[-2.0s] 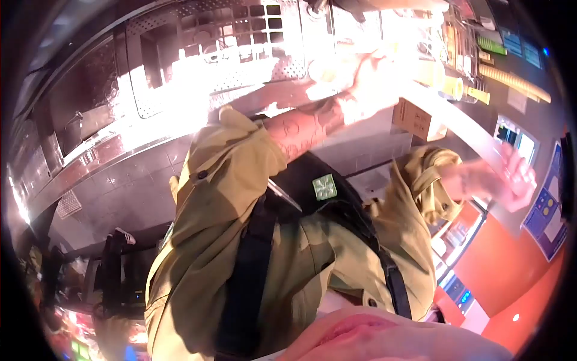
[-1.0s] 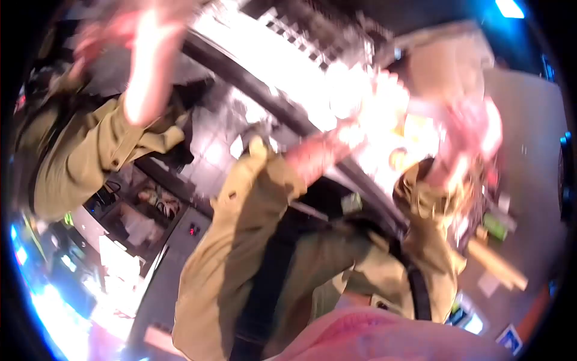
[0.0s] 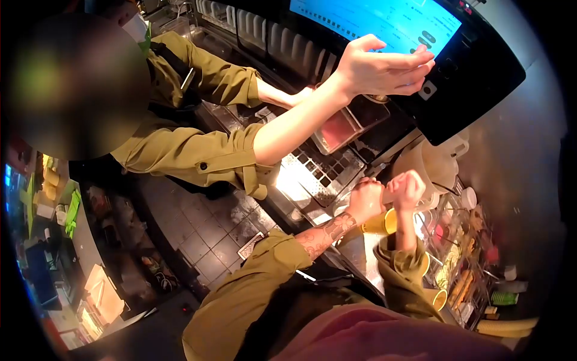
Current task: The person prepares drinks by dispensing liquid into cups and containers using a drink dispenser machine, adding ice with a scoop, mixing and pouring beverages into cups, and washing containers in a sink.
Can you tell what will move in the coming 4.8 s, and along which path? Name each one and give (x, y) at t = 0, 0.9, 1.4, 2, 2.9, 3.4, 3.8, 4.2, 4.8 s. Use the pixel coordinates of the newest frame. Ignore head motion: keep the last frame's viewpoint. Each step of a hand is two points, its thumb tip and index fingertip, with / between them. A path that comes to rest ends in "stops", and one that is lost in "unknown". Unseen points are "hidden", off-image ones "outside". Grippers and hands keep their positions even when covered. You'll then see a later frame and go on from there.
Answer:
long white muddler stick: (392, 191) (397, 192) (394, 192) (395, 194) (377, 194) (387, 194) (376, 78) (380, 102) (389, 131)
tall clear shaker cup: (365, 208) (366, 202) (365, 201) (362, 202) (353, 198) (324, 132) (316, 133) (314, 129) (348, 129)
left hand: (382, 203)/(379, 193) (383, 204)/(382, 196) (384, 203)/(381, 194) (386, 206)/(386, 195) (361, 213)/(362, 175) (327, 150)/(330, 115) (320, 147)/(324, 115) (320, 140)/(325, 113) (355, 138)/(359, 109)
right hand: (409, 171)/(401, 181) (414, 180)/(406, 184) (416, 180)/(409, 183) (414, 178)/(408, 183) (371, 182)/(376, 184) (428, 243)/(438, 236) (372, 68)/(384, 59) (376, 91)/(389, 81) (390, 116)/(394, 115)

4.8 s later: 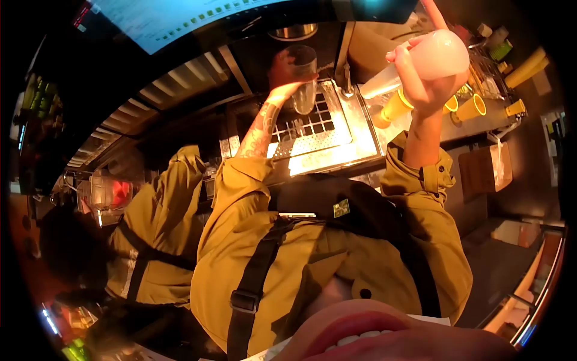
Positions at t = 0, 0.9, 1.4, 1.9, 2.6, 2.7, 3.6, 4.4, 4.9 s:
long white muddler stick: (419, 65) (410, 59) (394, 127) (291, 152) (252, 150) (252, 149) (252, 157) (254, 156) (249, 175)
metal spray nozzle with hose: (348, 83) (348, 83) (348, 83) (348, 83) (343, 120) (340, 118) (270, 96) (314, 93) (353, 93)
left hand: (316, 77)/(286, 53) (312, 67)/(283, 45) (312, 82)/(283, 58) (286, 133)/(292, 129) (259, 132)/(261, 135) (259, 132)/(262, 136) (247, 128)/(251, 132) (240, 130)/(245, 136) (259, 154)/(259, 158)
right hand: (401, 48)/(409, 45) (396, 47)/(405, 37) (381, 122)/(386, 120) (302, 155)/(295, 128) (340, 123)/(344, 124) (333, 129)/(337, 133) (272, 102)/(275, 98) (249, 147)/(244, 142) (329, 121)/(336, 114)

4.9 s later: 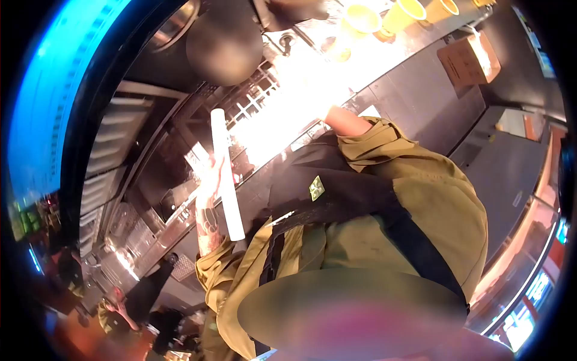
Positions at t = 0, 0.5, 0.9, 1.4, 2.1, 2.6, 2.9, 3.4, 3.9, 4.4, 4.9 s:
long white muddler stick: (226, 173) (308, 90) (307, 67) (306, 45) (306, 45) (306, 45) (306, 45) hidden hidden hidden hidden
tall clear shaker cup: (220, 56) (220, 56) (220, 56) (220, 56) (223, 53) (222, 44) (205, 70) (155, 230) (125, 263) (115, 267) (113, 265)
yellow drink cup: (353, 27) (351, 23) (325, 46) (245, 131) (193, 148) (188, 132) (180, 148) (168, 241) (138, 268) (131, 267) (130, 260)
left hand: (223, 153)/(227, 155) (321, 63)/(311, 61) (326, 45)/(319, 39) (238, 146)/(226, 136) (205, 155)/(182, 140) (202, 144)/(177, 127) (192, 158)/(162, 150) (179, 250)/(152, 246) (144, 271)/(129, 270) (135, 268)/(125, 266) (134, 261)/(126, 260)
right hand: (274, 88)/(278, 76) (356, 30)/(357, 25) (347, 62)/(342, 54) (247, 76)/(259, 34) (218, 76)/(228, 39) (218, 64)/(221, 28) (211, 92)/(200, 60) (169, 211)/(137, 227) (130, 249)/(115, 262) (114, 255)/(109, 267) (114, 255)/(107, 265)

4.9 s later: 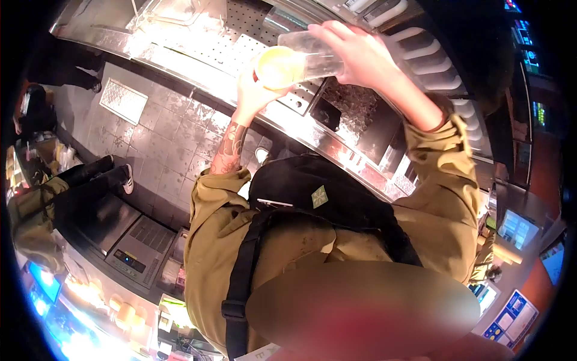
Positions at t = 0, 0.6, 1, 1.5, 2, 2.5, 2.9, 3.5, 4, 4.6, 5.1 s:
tall clear shaker cup: (326, 56) (278, 48) stops
yellow drink cup: (278, 69) (260, 84) (277, 101) (272, 102) (279, 106) (285, 103) (289, 94) (298, 97) (281, 106) (287, 103) (292, 102)
metal ice scoop: hidden (327, 122) (337, 106) (339, 70) (346, 93) (328, 95) (378, 92) (374, 89) (334, 104) (372, 91) (351, 96)
left hand: (292, 87)/(271, 58) (284, 94)/(257, 74) (295, 118)/(245, 108) (305, 103)/(269, 89) (306, 108)/(281, 94) (307, 107)/(281, 94) (300, 109)/(282, 84) (315, 108)/(287, 90) (303, 121)/(293, 108) (307, 115)/(284, 89) (307, 115)/(279, 90)
right hand: (339, 62)/(312, 29) (320, 109)/(324, 105) (350, 107)/(353, 101) (346, 63)/(353, 62) (356, 102)/(357, 103) (338, 106)/(338, 106) (401, 107)/(401, 102) (402, 103)/(404, 98) (329, 108)/(330, 107) (397, 107)/(395, 101) (387, 105)/(380, 100)

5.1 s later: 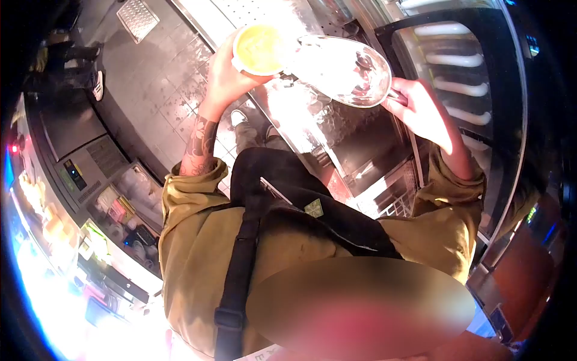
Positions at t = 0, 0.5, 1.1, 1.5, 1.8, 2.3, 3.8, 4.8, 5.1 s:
yellow drink cup: (261, 51) (263, 50) (248, 53) (88, 54) (47, 67) hidden hidden hidden hidden
metal ice scoop: (341, 69) (344, 69) (358, 83) (319, 100) hidden hidden hidden hidden hidden
left hand: (273, 73)/(250, 30) (283, 69)/(253, 35) (275, 77)/(246, 33) (101, 62)/(85, 41) unknown
right hand: (386, 101)/(379, 91) (389, 97)/(384, 85) (388, 136)/(381, 120) (326, 72)/(342, 80) (280, 34)/(329, 32) (288, 18)/(316, 4) unknown

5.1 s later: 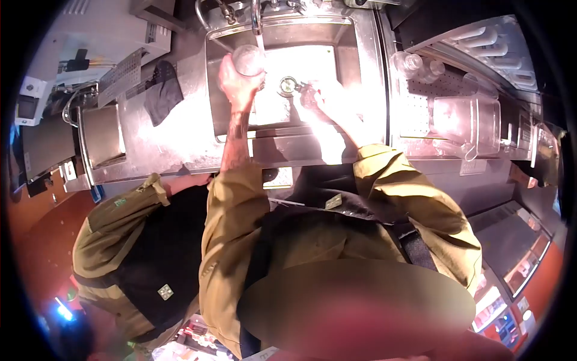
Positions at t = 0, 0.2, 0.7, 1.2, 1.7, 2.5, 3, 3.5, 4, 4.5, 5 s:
tall clear shaker cup: (250, 63) (257, 59) (285, 80) (262, 65) (276, 74) (380, 61) (447, 90) (500, 111) hidden hidden hidden
clear square blender pitcher: (465, 126) (465, 126) (465, 126) (465, 126) (465, 126) (478, 117) (524, 195) (523, 204) (545, 151) (546, 131) (561, 167)
left hand: (266, 68)/(236, 53) (276, 64)/(249, 53) (266, 58)/(282, 60) (283, 65)/(256, 50) (242, 65)/(236, 63) (377, 81)/(361, 56) (474, 98)/(469, 82) (530, 109)/(528, 103) unknown
right hand: (315, 98)/(313, 75) (300, 92)/(303, 71) (295, 98)/(292, 85) (301, 82)/(299, 86) (309, 84)/(308, 72) (456, 128)/(463, 130) (520, 200)/(514, 199) (520, 211)/(517, 217) (539, 161)/(540, 158) (538, 136)/(538, 133) unknown

